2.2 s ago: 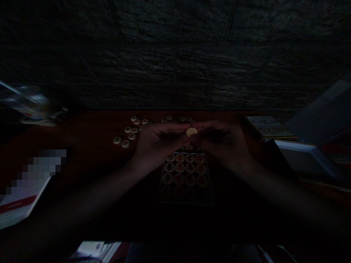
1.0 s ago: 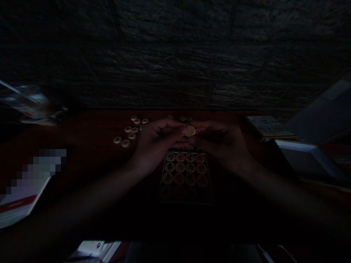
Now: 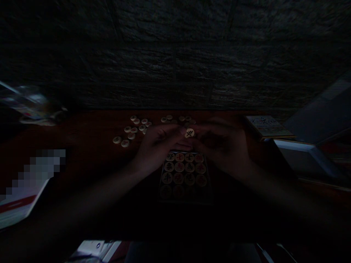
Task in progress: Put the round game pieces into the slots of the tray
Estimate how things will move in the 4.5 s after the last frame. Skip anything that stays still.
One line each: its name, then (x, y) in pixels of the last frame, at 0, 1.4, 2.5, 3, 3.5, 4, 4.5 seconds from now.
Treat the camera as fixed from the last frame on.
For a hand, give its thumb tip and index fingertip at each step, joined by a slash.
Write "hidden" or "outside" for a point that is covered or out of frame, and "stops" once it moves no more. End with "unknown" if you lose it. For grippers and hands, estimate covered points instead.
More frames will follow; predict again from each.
round wooden chess piece with black character: (190, 133) (187, 184) (191, 193) stops
round wooden chess piece with black character: hidden hidden hidden (199, 149) (199, 149) (200, 148) (203, 130)
left hand: (192, 128)/(192, 134) (183, 129)/(187, 135) (182, 128)/(185, 133) (174, 126)/(179, 128) (176, 132)/(179, 134) stops
right hand: (190, 141)/(188, 129) (196, 196)/(189, 190) (201, 191)/(199, 191) (206, 130)/(203, 131) (200, 150)/(195, 148) (201, 152)/(197, 150) (199, 134)/(201, 129)

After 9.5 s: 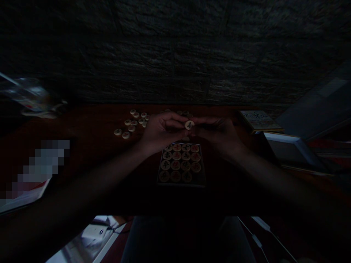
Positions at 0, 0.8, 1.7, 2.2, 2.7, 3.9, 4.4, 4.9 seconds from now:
left hand: (194, 134)/(189, 123) (192, 125)/(188, 125) (197, 134)/(190, 125) (194, 125)/(190, 127) (195, 131)/(191, 121) (194, 127)/(191, 118) (194, 133)/(190, 123) (194, 132)/(190, 120)

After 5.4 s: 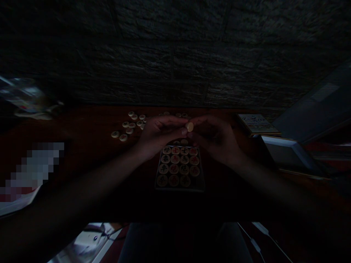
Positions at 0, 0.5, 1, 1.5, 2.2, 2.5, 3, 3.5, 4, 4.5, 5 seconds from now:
left hand: (190, 132)/(189, 122) (191, 133)/(187, 123) (194, 139)/(191, 128) (190, 129)/(189, 123) (193, 135)/(192, 124) (194, 132)/(192, 126) (193, 128)/(191, 126) (190, 127)/(188, 127) (191, 127)/(192, 128) (189, 123)/(192, 125) (190, 126)/(191, 124)
right hand: (187, 136)/(189, 125) (187, 134)/(186, 125) (188, 132)/(188, 133) (187, 135)/(188, 129) (186, 137)/(188, 131) (185, 139)/(188, 133) (186, 137)/(188, 127) (187, 137)/(184, 128) (188, 138)/(183, 127) stops

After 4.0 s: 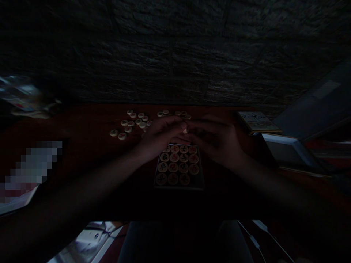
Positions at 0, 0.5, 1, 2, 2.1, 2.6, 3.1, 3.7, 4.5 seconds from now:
round wooden chess piece with black character: (185, 129) (186, 126) (188, 127) (193, 139) (195, 150) (196, 179) stops
left hand: (191, 124)/(192, 126) (188, 121)/(191, 123) (189, 124)/(191, 122) (184, 127)/(186, 134) (186, 130)/(188, 136) (187, 130)/(190, 134) (185, 131)/(189, 135) (161, 109)/(166, 111) (147, 119)/(147, 116)
right hand: (188, 136)/(182, 125) (190, 133)/(184, 122) (190, 135)/(183, 123) (193, 143)/(191, 137) (195, 155)/(192, 149) (200, 183)/(194, 179) (203, 184)/(195, 176) (200, 110)/(195, 111) (193, 127)/(187, 128)

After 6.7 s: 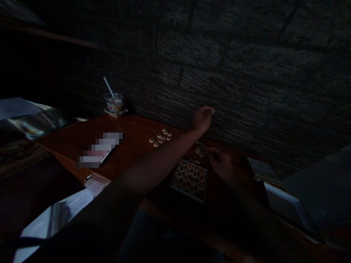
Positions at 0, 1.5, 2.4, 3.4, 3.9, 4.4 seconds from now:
right hand: (207, 152)/(204, 151) (204, 150)/(200, 154) (203, 154)/(200, 156) (202, 153)/(201, 159) (199, 156)/(199, 155) (202, 154)/(200, 156)

